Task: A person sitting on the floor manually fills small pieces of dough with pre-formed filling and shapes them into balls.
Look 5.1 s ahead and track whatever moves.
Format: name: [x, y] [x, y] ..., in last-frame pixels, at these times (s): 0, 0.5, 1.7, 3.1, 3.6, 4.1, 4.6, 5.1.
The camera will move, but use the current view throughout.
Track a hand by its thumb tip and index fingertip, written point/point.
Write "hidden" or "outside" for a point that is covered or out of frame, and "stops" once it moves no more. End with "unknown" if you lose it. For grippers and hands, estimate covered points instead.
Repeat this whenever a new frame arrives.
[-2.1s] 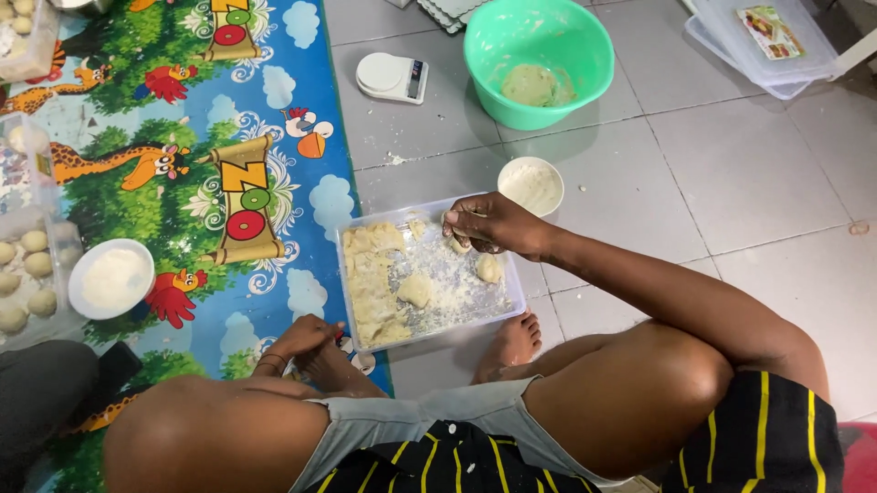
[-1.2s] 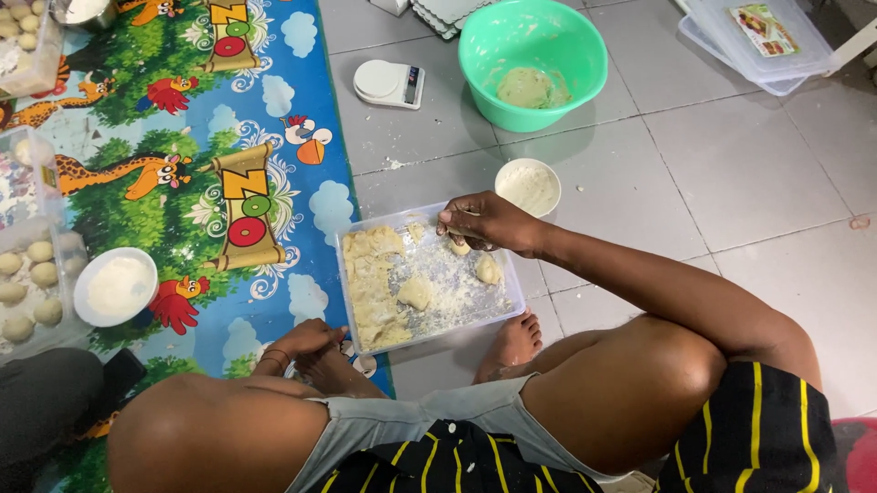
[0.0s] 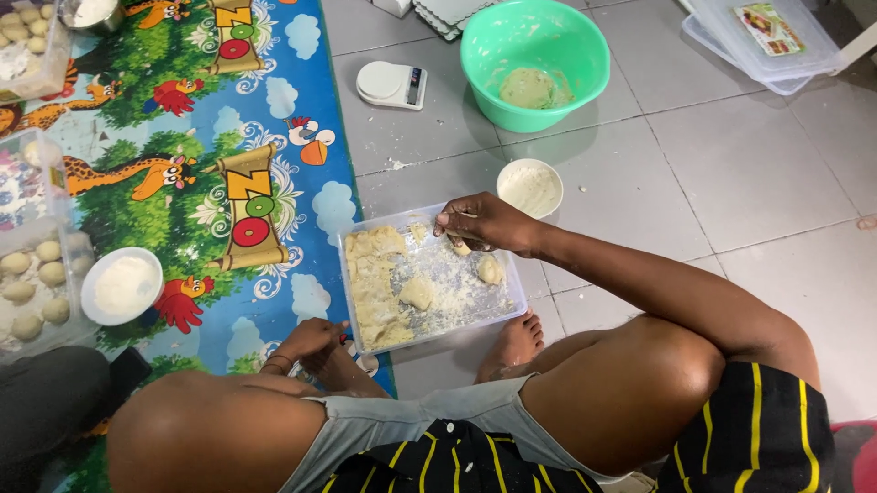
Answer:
flattened piece of dough: [460, 238] [458, 239] [460, 239] [460, 237] [455, 233] [450, 178] [430, 186] [431, 181]
left hand: [348, 322]/[329, 346] [342, 322]/[322, 349] [346, 322]/[330, 350] [344, 320]/[332, 346] [279, 245]/[281, 244] [389, 193]/[393, 178] [426, 192]/[416, 220] [402, 170]/[414, 215]
right hand: [440, 217]/[444, 235] [437, 218]/[441, 235] [438, 216]/[442, 235] [437, 214]/[444, 233] [436, 212]/[442, 236] [449, 181]/[443, 167] [440, 187]/[434, 174] [440, 191]/[430, 168]

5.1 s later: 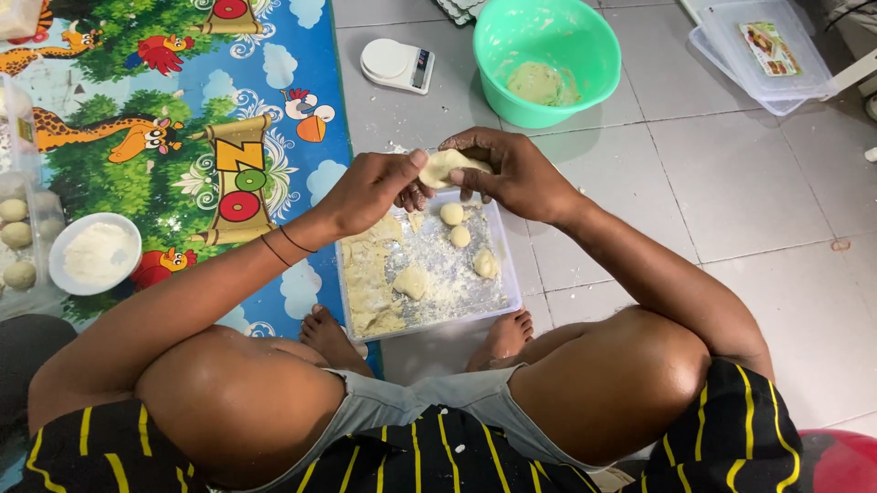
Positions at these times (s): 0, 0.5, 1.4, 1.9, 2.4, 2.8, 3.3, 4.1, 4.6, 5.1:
flattened piece of dough: [447, 167] [441, 163] [435, 159] [437, 152] [433, 151] [432, 155] [446, 156] [447, 150] [447, 156] [461, 125]
left hand: [419, 153]/[425, 201] [423, 157]/[427, 191] [429, 160]/[430, 190] [430, 162]/[426, 198] [427, 153]/[433, 196] [426, 153]/[429, 197] [424, 142]/[420, 186] [437, 169]/[427, 191] [421, 154]/[422, 197] [457, 196]/[459, 192]
right hand: [456, 178]/[446, 154] [458, 172]/[446, 148] [450, 178]/[447, 152] [458, 162]/[456, 143] [456, 170]/[454, 150] [451, 175]/[445, 148] [459, 158]/[450, 147] [462, 158]/[456, 143] [459, 160]/[454, 144] [484, 131]/[475, 117]

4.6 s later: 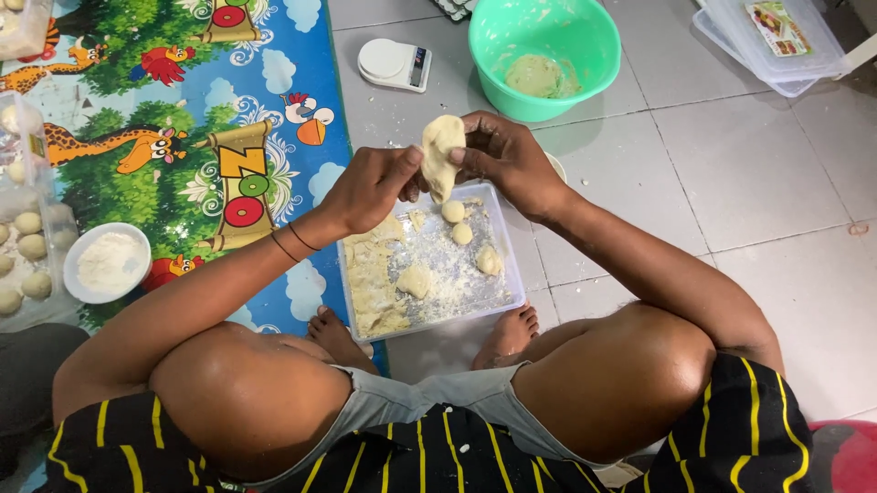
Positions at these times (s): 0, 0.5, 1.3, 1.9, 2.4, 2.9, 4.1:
flattened piece of dough: [441, 152] [452, 120] [442, 128] [445, 122] [467, 114] [463, 118] [441, 136]
left hand: [415, 151]/[418, 194] [453, 191]/[456, 187] [453, 176]/[457, 175] [447, 173]/[453, 168] [422, 163]/[402, 169] [415, 147]/[409, 152] [428, 132]/[436, 133]
right hand: [453, 155]/[448, 140] [475, 125]/[466, 111] [461, 131]/[454, 116] [465, 128]/[462, 112] [486, 119]/[481, 99] [482, 123]/[478, 104] [448, 134]/[449, 124]

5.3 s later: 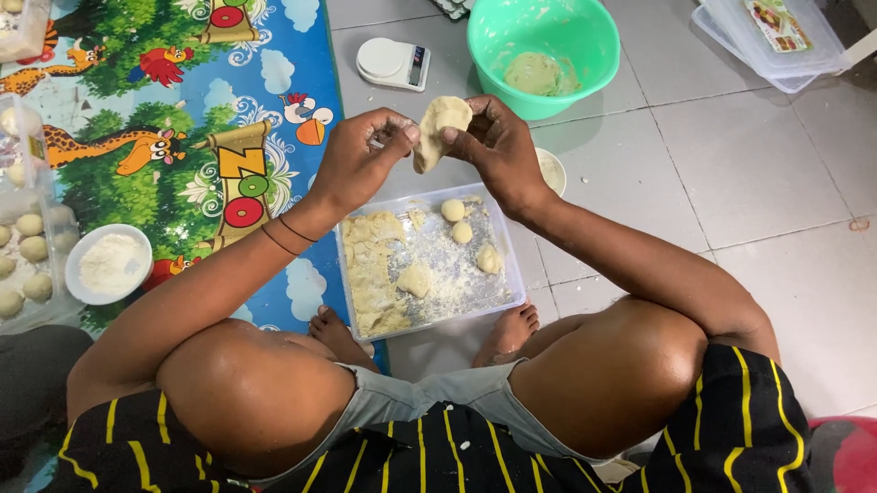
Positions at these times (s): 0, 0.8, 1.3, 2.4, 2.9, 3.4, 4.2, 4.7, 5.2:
flattened piece of dough: [438, 130] [439, 130] [433, 136] [438, 136] [448, 146] [452, 144] [455, 142] [454, 138] [446, 142]
left hand: [417, 131]/[414, 144] [409, 131]/[414, 141] [418, 149]/[414, 151] [430, 141]/[423, 152] [433, 154]/[430, 172] [432, 148]/[431, 150] [429, 148]/[430, 160] [413, 129]/[425, 150] [428, 148]/[421, 160]
right hand: [445, 131]/[452, 117] [446, 130]/[455, 120] [434, 141]/[443, 126] [445, 134]/[444, 125] [453, 159]/[454, 134] [451, 152]/[454, 153] [449, 163]/[453, 144] [449, 155]/[455, 123] [445, 162]/[444, 141]

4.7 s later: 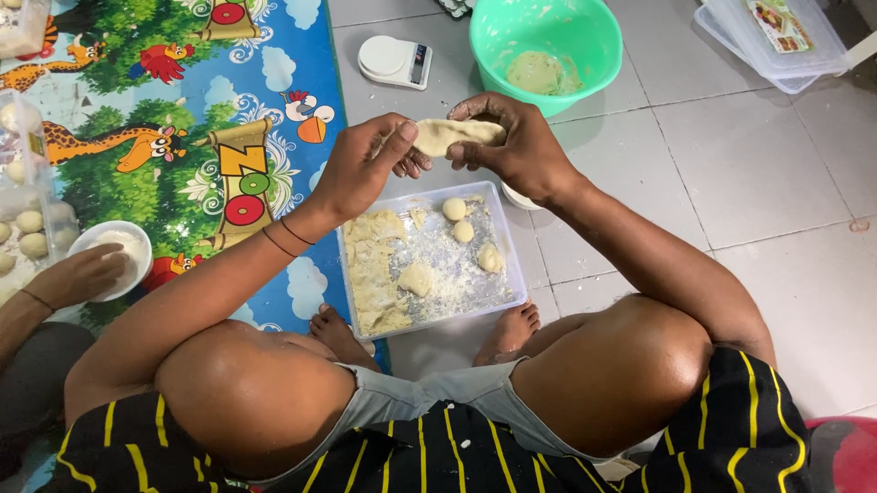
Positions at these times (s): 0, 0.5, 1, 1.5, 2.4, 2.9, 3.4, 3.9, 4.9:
flattened piece of dough: [454, 136] [446, 140] [441, 147] [451, 145] [448, 166] [446, 162] [444, 159] [449, 135] [440, 138]
left hand: [412, 127]/[424, 148] [428, 146]/[420, 158] [424, 143]/[421, 133] [422, 156]/[426, 136] [426, 146]/[418, 159] [429, 146]/[426, 155] [416, 135]/[423, 143] [438, 158]/[432, 163] [436, 152]/[422, 165]
right hand: [449, 152]/[455, 121] [445, 160]/[443, 139] [457, 131]/[440, 140] [456, 145]/[452, 128] [444, 177]/[440, 152] [443, 174]/[443, 139] [447, 162]/[441, 146] [452, 127]/[452, 127] [443, 146]/[449, 133]

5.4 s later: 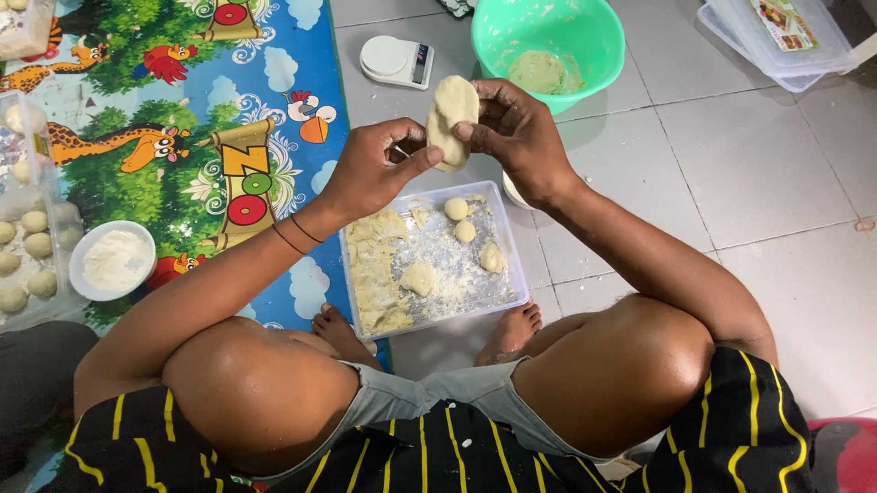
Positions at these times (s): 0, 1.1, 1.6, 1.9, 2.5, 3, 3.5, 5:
flattened piece of dough: [452, 120] [452, 134] [447, 146] [455, 148] [440, 154] [456, 139] [455, 146] [450, 139]
left hand: [439, 157]/[428, 157] [445, 164]/[425, 171] [441, 139]/[428, 160] [447, 148]/[438, 161] [433, 129]/[428, 144] [451, 173]/[455, 161] [452, 172]/[446, 170] [442, 167]/[437, 159]
right hand: [462, 135]/[460, 98] [465, 131]/[464, 117] [447, 140]/[444, 122] [452, 138]/[454, 131] [455, 133]/[451, 128] [475, 113]/[469, 106] [463, 148]/[464, 118] [472, 129]/[466, 106]

